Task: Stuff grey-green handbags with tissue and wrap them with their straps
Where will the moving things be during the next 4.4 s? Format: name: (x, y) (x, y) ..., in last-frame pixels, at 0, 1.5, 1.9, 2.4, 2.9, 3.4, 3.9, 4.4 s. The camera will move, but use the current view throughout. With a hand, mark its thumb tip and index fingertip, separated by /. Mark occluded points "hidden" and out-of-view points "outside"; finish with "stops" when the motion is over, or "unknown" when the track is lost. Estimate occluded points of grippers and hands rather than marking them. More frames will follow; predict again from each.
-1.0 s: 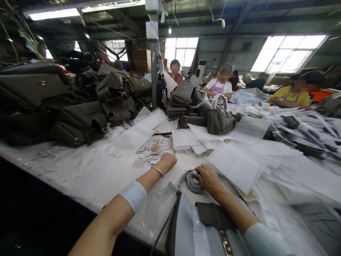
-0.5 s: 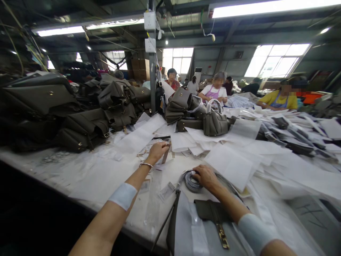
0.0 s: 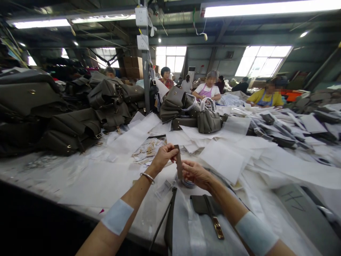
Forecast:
coiled grey bag strap: (188, 181) (193, 180) (191, 177) (193, 175) (195, 176) stops
brown paper strip: (178, 162) (163, 166) stops
left hand: (179, 149)/(176, 153) (190, 169)/(192, 167) (192, 161)/(187, 171) (193, 162)/(190, 166) (195, 166)/(194, 170) (195, 175)/(194, 173) (196, 175)/(193, 172) (198, 175)/(194, 173)
right hand: (181, 165)/(178, 166) (196, 172)/(191, 171) (195, 169)/(188, 165) (197, 168)/(191, 167) (198, 173)/(197, 168) (198, 173)/(195, 172) stops

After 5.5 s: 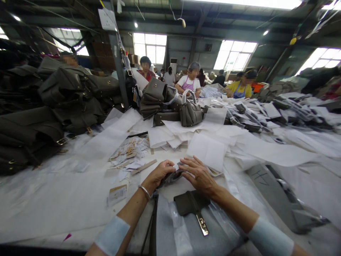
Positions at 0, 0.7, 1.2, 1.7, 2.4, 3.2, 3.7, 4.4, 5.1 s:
grey-green handbag wrapped in white sheet: (192, 218) (192, 218) (192, 218) (192, 218) (192, 218) (192, 218) (192, 218) (192, 218) (188, 224)
coiled grey bag strap: (173, 175) (178, 172) (177, 171) (176, 174) (180, 173) (175, 174) (169, 178) stops
small white paper band: (176, 167) (178, 165) (177, 165) (177, 166) (176, 169) (175, 169) (169, 166) (166, 172) hidden
left hand: (176, 170)/(174, 166) (179, 168)/(175, 164) (177, 167)/(174, 163) (178, 169)/(174, 166) (177, 172)/(173, 167) (173, 167)/(173, 169) (168, 164)/(169, 167) unknown
right hand: (185, 173)/(179, 167) (323, 205)/(318, 212) (331, 215)/(323, 216) unknown

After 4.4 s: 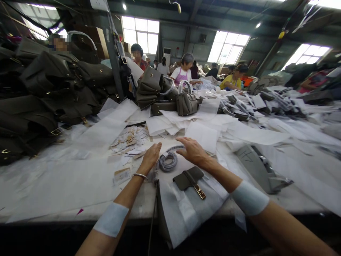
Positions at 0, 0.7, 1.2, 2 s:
grey-green handbag wrapped in white sheet: (189, 197) (186, 195) (187, 192) (183, 189)
coiled grey bag strap: (168, 161) (169, 161) (172, 163) (176, 156)
right hand: (178, 152)/(176, 144) (222, 210)/(206, 210) (213, 205)/(204, 207) (203, 216)/(192, 212)

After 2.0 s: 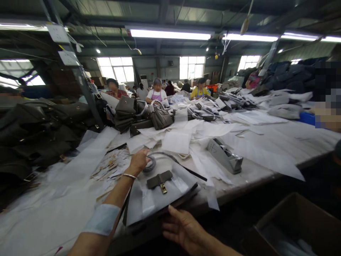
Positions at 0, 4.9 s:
grey-green handbag wrapped in white sheet: (159, 192) (159, 177)
wide white foam sheet: (176, 142) (159, 128)
right hand: (172, 206)/(169, 210) (153, 133)/(156, 137)

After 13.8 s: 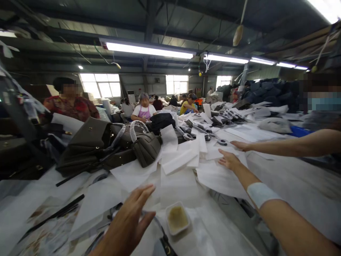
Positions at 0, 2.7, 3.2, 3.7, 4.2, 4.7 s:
stack of narrow white foam sheets: (180, 159) (186, 154) (202, 156) (201, 155) (202, 129) (193, 98)
narrow white foam sheet: hidden hidden hidden hidden (198, 146) (140, 129)
right hand: (216, 149)/(220, 150) (186, 156)/(187, 157) (198, 162)/(208, 148) (197, 157)/(204, 153) (201, 133)/(205, 131) (197, 110)/(201, 100)

